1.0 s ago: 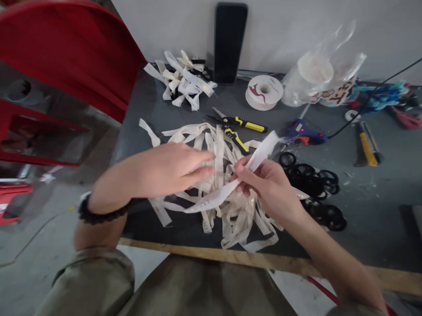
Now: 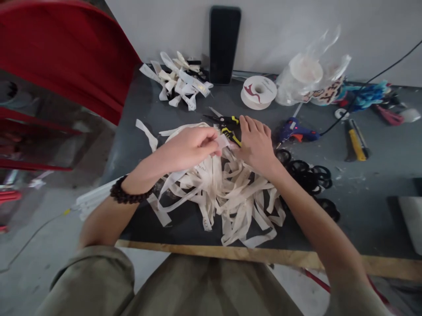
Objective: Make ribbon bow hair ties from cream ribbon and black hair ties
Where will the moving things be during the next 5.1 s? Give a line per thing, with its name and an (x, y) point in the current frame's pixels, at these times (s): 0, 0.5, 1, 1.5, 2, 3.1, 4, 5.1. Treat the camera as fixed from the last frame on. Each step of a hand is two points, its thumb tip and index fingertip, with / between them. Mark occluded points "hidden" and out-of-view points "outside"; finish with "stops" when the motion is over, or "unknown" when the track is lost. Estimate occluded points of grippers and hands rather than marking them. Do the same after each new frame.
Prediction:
cream ribbon strip with gold lettering: (219, 154) (212, 173) (202, 165) (203, 171) (207, 178) (185, 168) stops
yellow and black shears: (229, 125) (244, 125) (245, 173) (239, 176) (237, 177) (233, 178) stops
left hand: (219, 144)/(216, 155) (231, 154)/(222, 161) (234, 136)/(227, 147) (235, 135)/(229, 146) (240, 144)/(230, 156) (231, 154)/(216, 154) (232, 152)/(221, 156) (231, 153)/(222, 156)
right hand: (230, 139)/(238, 117) (241, 138)/(248, 127) (249, 197)/(230, 182) (239, 190)/(230, 173) (234, 193)/(230, 175) (229, 199)/(225, 180) stops

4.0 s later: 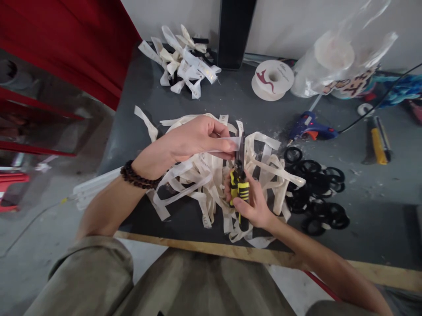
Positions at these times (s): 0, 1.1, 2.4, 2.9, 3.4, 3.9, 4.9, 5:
left hand: (239, 149)/(227, 152) (238, 149)/(228, 152) (239, 151)/(227, 154) (239, 151)/(228, 154) (238, 153)/(228, 155) (238, 155)/(229, 156) stops

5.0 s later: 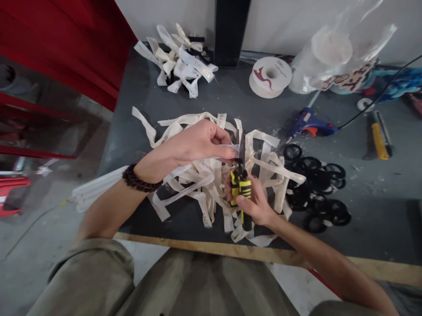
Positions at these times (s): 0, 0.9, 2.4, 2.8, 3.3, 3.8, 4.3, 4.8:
cream ribbon strip with gold lettering: (187, 167) (187, 167) (187, 168) (187, 168) (193, 161) (185, 153) (182, 160) (191, 167)
yellow and black shears: (241, 180) (240, 181) (240, 180) (241, 180) (250, 170) (236, 109) (236, 108) (233, 108)
left hand: (235, 156)/(227, 158) (234, 158)/(225, 159) (233, 162)/(224, 163) (234, 161)/(224, 163) (233, 141)/(221, 147) (224, 119)/(226, 98) (221, 119)/(233, 124) (233, 129)/(237, 136)
right hand: (235, 200)/(229, 181) (234, 199)/(230, 183) (234, 200)/(228, 183) (236, 199)/(229, 181) (266, 187)/(233, 181) (236, 133)/(242, 105) (232, 132)/(227, 130) (242, 151)/(241, 155)

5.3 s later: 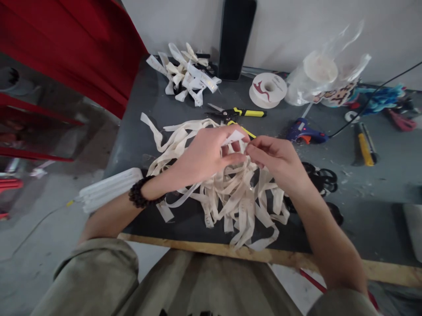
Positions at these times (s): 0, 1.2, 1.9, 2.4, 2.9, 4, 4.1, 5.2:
cream ribbon strip with gold lettering: (204, 178) (210, 183) (242, 130) (252, 173) (248, 155) (241, 159) (243, 160) (232, 181)
left hand: (244, 154)/(246, 145) (251, 125)/(271, 139) unknown
right hand: (245, 149)/(247, 158) (297, 295)/(272, 280) (260, 155)/(253, 151) (251, 159)/(254, 174) (255, 158)/(254, 169) (275, 167)/(275, 167) (276, 165)/(278, 169) (267, 164)/(266, 165)

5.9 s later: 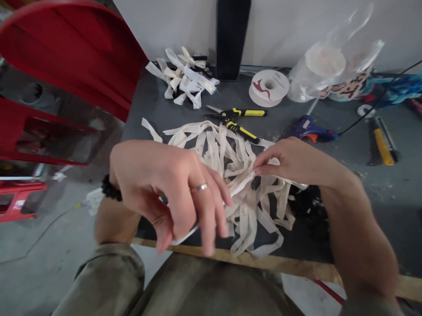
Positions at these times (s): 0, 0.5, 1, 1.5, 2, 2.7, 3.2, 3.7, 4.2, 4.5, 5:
cream ribbon strip with gold lettering: (234, 190) (252, 225) (243, 216) (240, 163) (251, 157) (244, 170) (241, 158) (244, 170) (243, 162) (240, 157) (242, 152)
left hand: (167, 250)/(157, 244) (207, 248)/(175, 230) (217, 222)/(202, 225) (226, 131)/(214, 160) (248, 135)/(234, 147) (246, 168)/(236, 168) (217, 149)/(212, 143) (229, 155)/(211, 154) (242, 164)/(254, 139) (243, 161)/(254, 134) (249, 159)/(240, 150)
right hand: (254, 171)/(254, 174) (328, 255)/(325, 249) (325, 279)/(328, 259) (267, 163)/(262, 171) (266, 134)/(263, 134) (255, 155)/(272, 157) (259, 144)/(261, 140) (273, 158)/(269, 154) (254, 144)/(257, 142) (244, 151)/(251, 140) (234, 157)/(253, 152)

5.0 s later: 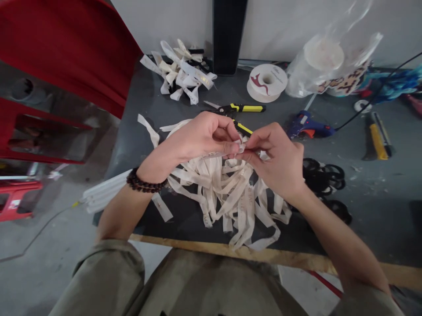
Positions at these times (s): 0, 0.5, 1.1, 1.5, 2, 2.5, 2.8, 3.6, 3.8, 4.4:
cream ribbon strip with gold lettering: (241, 147) (241, 142) (246, 143) (244, 147) (239, 140) (236, 149) (236, 152) (239, 139) (246, 132) (253, 132)
left hand: (247, 154)/(239, 145) (257, 147)/(234, 139) (251, 151)/(231, 142) (245, 152)/(231, 144) (243, 145)/(229, 139) (236, 146)/(227, 144) (237, 150)/(228, 147) (243, 138)/(240, 127) (247, 133)/(242, 130) (243, 116)/(230, 120)
right hand: (232, 153)/(251, 148) (241, 144)/(246, 141) (258, 128)/(257, 137) (250, 134)/(253, 138) (240, 146)/(238, 146) (236, 147)/(237, 157) (238, 149)/(240, 156) (246, 145)/(239, 144) (251, 137)/(248, 135) (265, 127)/(264, 130)

